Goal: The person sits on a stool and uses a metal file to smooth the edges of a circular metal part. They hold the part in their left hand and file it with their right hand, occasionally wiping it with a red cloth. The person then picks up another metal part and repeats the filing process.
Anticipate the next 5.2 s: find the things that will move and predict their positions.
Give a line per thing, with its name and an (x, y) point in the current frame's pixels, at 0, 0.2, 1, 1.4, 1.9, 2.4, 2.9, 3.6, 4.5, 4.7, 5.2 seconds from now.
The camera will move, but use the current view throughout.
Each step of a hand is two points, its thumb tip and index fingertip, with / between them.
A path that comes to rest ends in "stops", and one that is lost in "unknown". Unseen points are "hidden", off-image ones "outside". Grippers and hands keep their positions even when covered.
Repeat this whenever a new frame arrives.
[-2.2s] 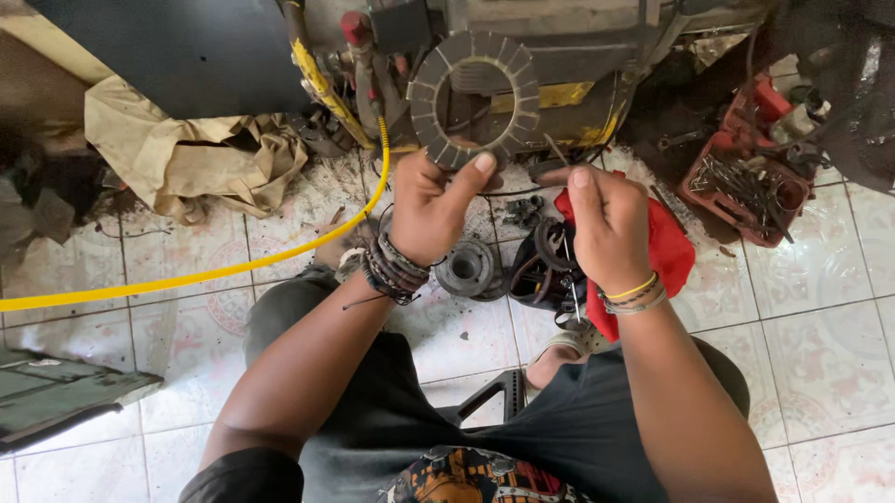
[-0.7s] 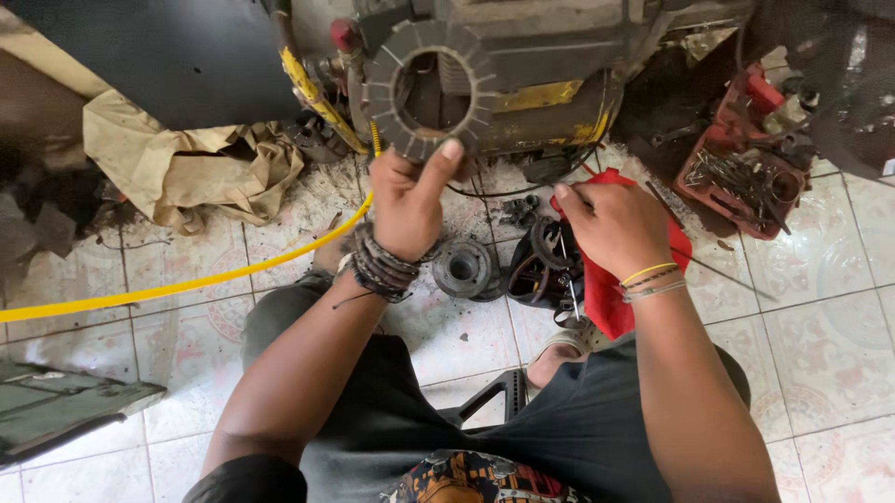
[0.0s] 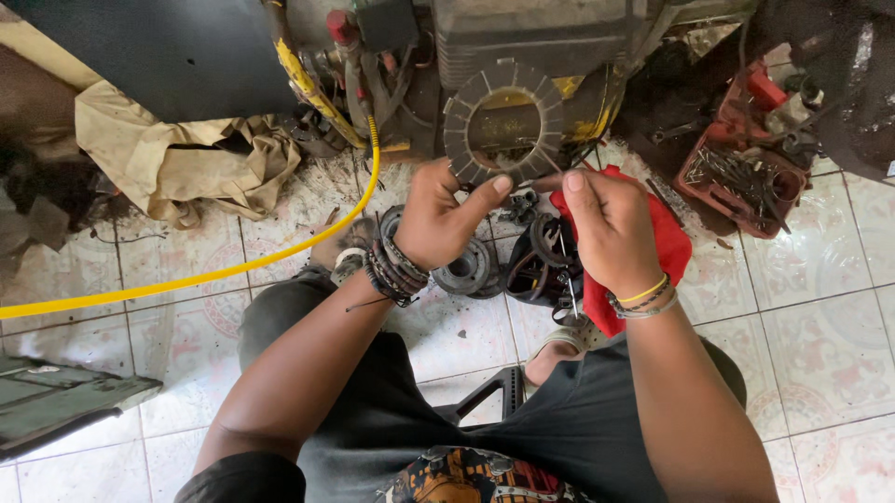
grooved clutch plate ring: (503, 124) (508, 130) (472, 102) (506, 128) (487, 114) (500, 130) (536, 159) (525, 162) (538, 183) (540, 183) (534, 175)
hacksaw blade file: (571, 170) (560, 169) (580, 156) (567, 167) (613, 172) (651, 210) (620, 196) (601, 207) (620, 195) stops
left hand: (506, 176)/(509, 188) (504, 176)/(513, 186) (477, 160)/(482, 169) (502, 174)/(506, 184) (491, 164)/(496, 176) (498, 174)/(501, 187) (510, 188)/(513, 204) (521, 190)/(525, 210) (530, 208)/(531, 220) (529, 206)/(531, 217) (457, 139)/(478, 124)
right hand: (572, 173)/(533, 186) (584, 176)/(551, 191) (600, 166)/(564, 183) (579, 169)/(549, 193) (599, 158)/(569, 178) (602, 170)/(602, 203) (584, 168)/(581, 182) (587, 158)/(585, 195) (602, 147)/(597, 185) (621, 143)/(603, 182) (586, 167)/(597, 139)

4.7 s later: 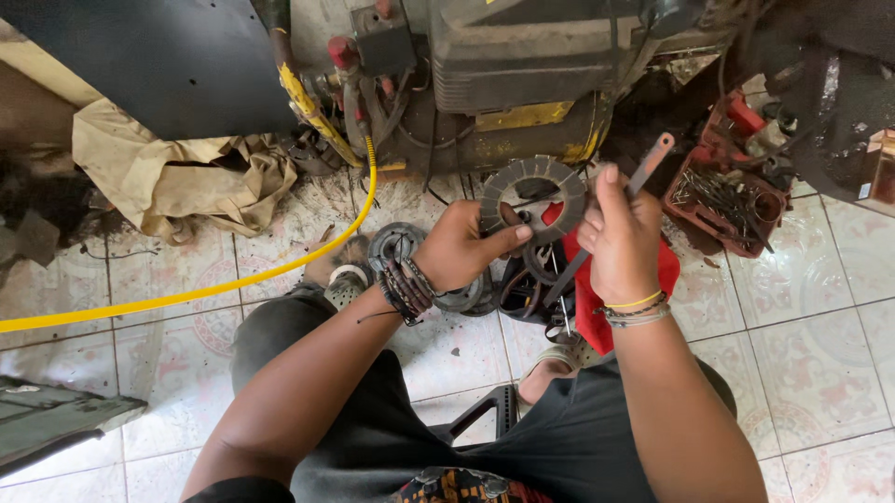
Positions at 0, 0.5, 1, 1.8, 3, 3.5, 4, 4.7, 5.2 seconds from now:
grooved clutch plate ring: (533, 203) (527, 196) (529, 195) (609, 246) (642, 284) (705, 300) (655, 311) (660, 300) (663, 287)
hacksaw blade file: (610, 218) (609, 217) (602, 210) (638, 200) hidden (765, 346) (751, 339) (754, 336) (740, 315)
red cloth bag: (601, 293) (601, 293) (601, 293) (601, 293) (638, 269) (642, 274) (628, 285) (619, 275) (606, 276)
left hand: (523, 225)/(525, 235) (454, 160)/(474, 146) (472, 161)/(484, 184) (497, 200)/(476, 179) (586, 281)/(592, 275) (558, 290)/(560, 277) (572, 303)/(580, 307) (599, 343)/(607, 324) (549, 276)/(537, 262)
right hand: (610, 165)/(593, 202) (577, 188)/(587, 162) (569, 178)/(565, 175) (625, 226)/(627, 230) (647, 279)/(642, 289) (714, 300)/(717, 306) (658, 305)/(661, 313) (675, 305)/(671, 310) (680, 289)/(677, 295)

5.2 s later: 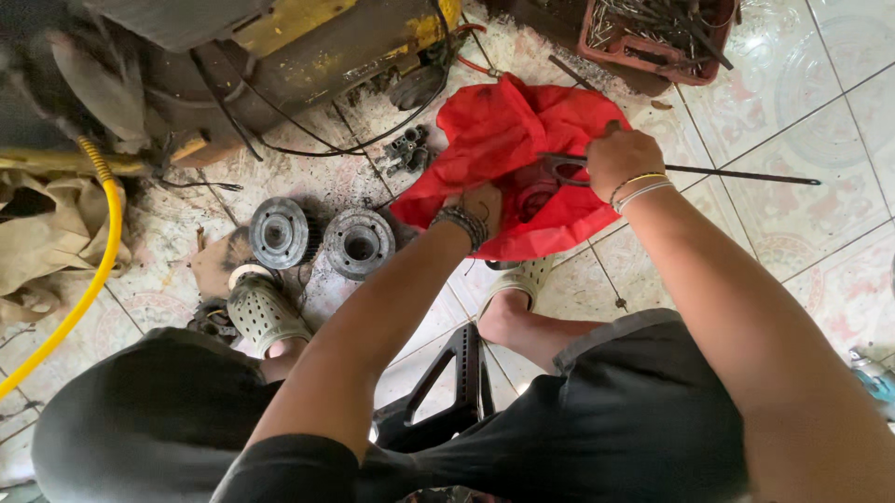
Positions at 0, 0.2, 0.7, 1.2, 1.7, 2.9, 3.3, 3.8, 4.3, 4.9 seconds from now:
grooved clutch plate ring: (573, 169) (543, 178) (504, 217) (504, 217) (504, 217) (504, 217) (504, 217) hidden hidden hidden
hacksaw blade file: (680, 168) (675, 163) (440, 111) (306, 243) (246, 271) (265, 267) (302, 243) (333, 225) (385, 319) (440, 297)
red cloth bag: (520, 168) (534, 168) (560, 182) stops
smooth tabbed clutch plate ring: hidden hidden hidden hidden (270, 257) (235, 282) (226, 284) (298, 266) (228, 335) (289, 279)
left hand: (477, 179)/(458, 168) (515, 187)/(501, 159) (327, 204)/(308, 195) (308, 217)/(296, 222) (288, 270)/(285, 266) (257, 272)/(199, 280) (254, 278)/(191, 283) (339, 295)/(275, 238) (309, 384)/(73, 368) (179, 312)/(203, 305)
right hand: (602, 160)/(604, 166) (574, 167)/(575, 165) (437, 125)/(459, 116) (274, 240)/(303, 241) (227, 267)/(228, 266) (250, 268)/(249, 262) (286, 245)/(286, 238) (299, 214)/(309, 228) (319, 319)/(357, 341) (379, 275)/(392, 293)

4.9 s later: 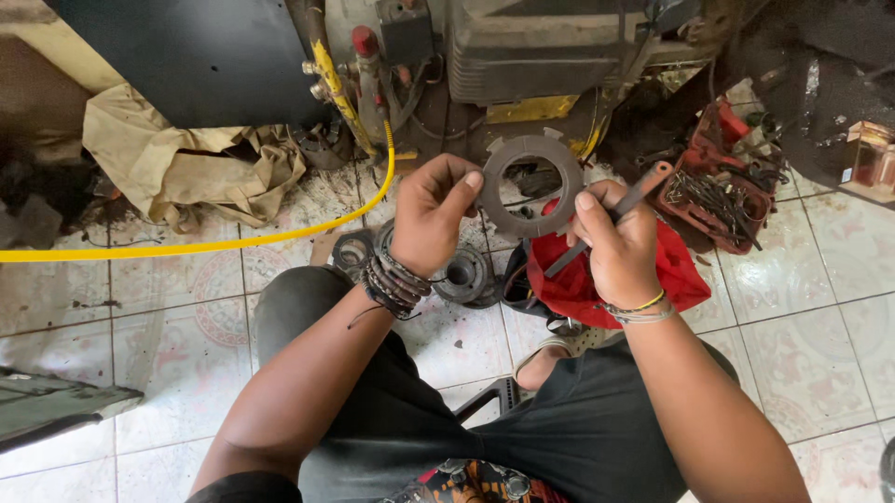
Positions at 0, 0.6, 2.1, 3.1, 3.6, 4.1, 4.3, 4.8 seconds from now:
hacksaw blade file: (608, 219) (587, 221) (597, 211) (529, 219) (542, 264) (536, 260) (536, 262) (537, 272)
smooth tabbed clutch plate ring: (531, 184) (513, 192) (515, 223) (520, 184) stops
left hand: (476, 175)/(485, 179) (470, 176)/(489, 191) (502, 196)/(514, 199) (485, 169)/(503, 162) (480, 168)/(501, 182) (477, 169)/(496, 184) stops
right hand: (581, 197)/(575, 215) (563, 198)/(557, 217) (566, 195)/(559, 194) (527, 217)/(520, 144) (536, 235)/(518, 170) stops

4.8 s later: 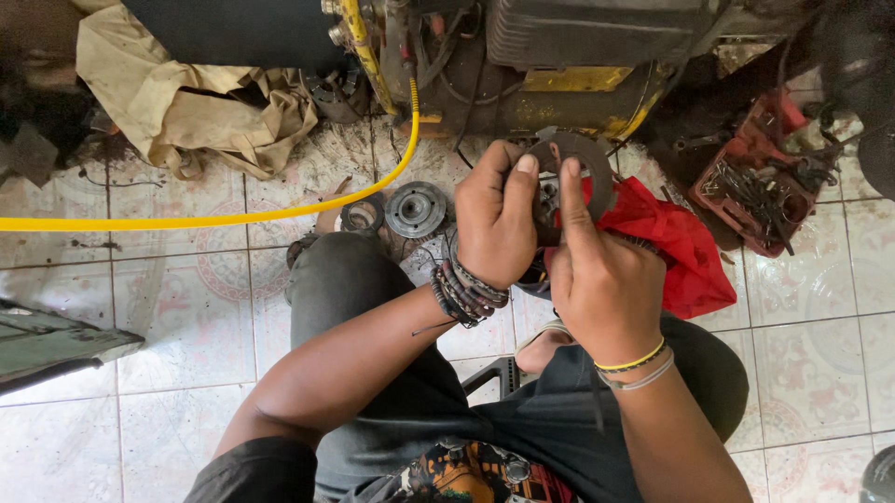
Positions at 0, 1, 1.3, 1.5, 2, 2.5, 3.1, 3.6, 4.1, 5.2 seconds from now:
hacksaw blade file: (578, 284) (579, 301) (571, 290) (575, 289) (583, 280) (755, 251) (844, 397) (658, 368) (625, 403) (627, 433)
smooth tabbed clutch plate ring: (566, 183) (557, 179) (558, 184) (560, 184) (561, 181) (558, 180) (579, 313) (574, 361) (550, 335) (557, 314)
left hand: (515, 157)/(535, 176) (500, 151)/(525, 167) (507, 156)/(530, 170) (509, 159)/(531, 172) (502, 147)/(530, 163) (516, 138)/(522, 169) (620, 256)/(582, 284) (617, 340)/(611, 309) (558, 320)/(575, 294) (575, 297)/(558, 275)
right hand: (579, 237)/(568, 164) (570, 241)/(555, 168) (570, 239)/(558, 167) (571, 239)/(559, 166) (584, 228)/(584, 152) (798, 228)/(766, 231) (851, 388)/(799, 367) (630, 356)/(621, 369) (624, 390)/(609, 357) (605, 399)/(599, 346)

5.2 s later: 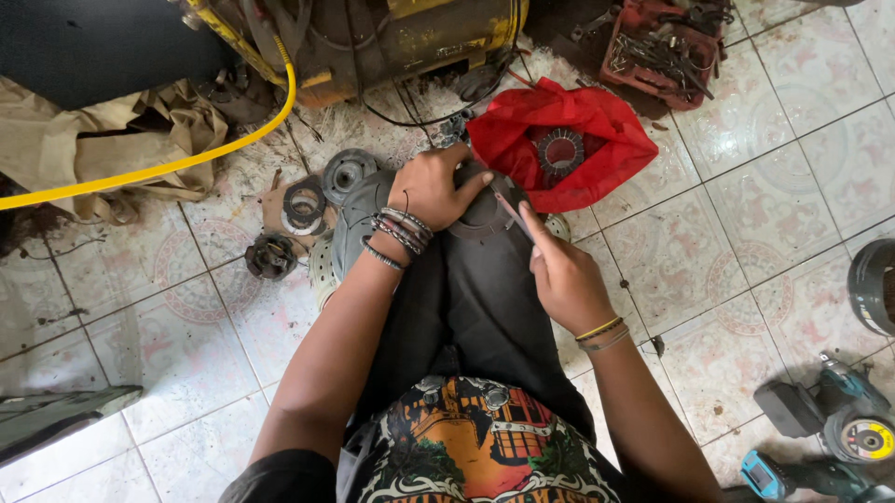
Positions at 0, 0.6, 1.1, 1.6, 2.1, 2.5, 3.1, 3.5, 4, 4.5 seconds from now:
hacksaw blade file: (566, 277) (570, 285) (567, 285) (561, 287) (560, 292) (556, 291) (554, 287) (559, 295) (557, 290) (552, 286)
smooth tabbed clutch plate ring: (480, 201) (472, 208) (471, 211) (470, 210) (471, 211) (468, 210) stops
left hand: (487, 177)/(469, 166) (489, 178)/(459, 187) (494, 178)/(458, 186) (494, 179)/(464, 182) (491, 181)/(457, 185) stops
right hand: (541, 257)/(517, 209) (536, 262)/(502, 219) (532, 264)/(497, 224) stops

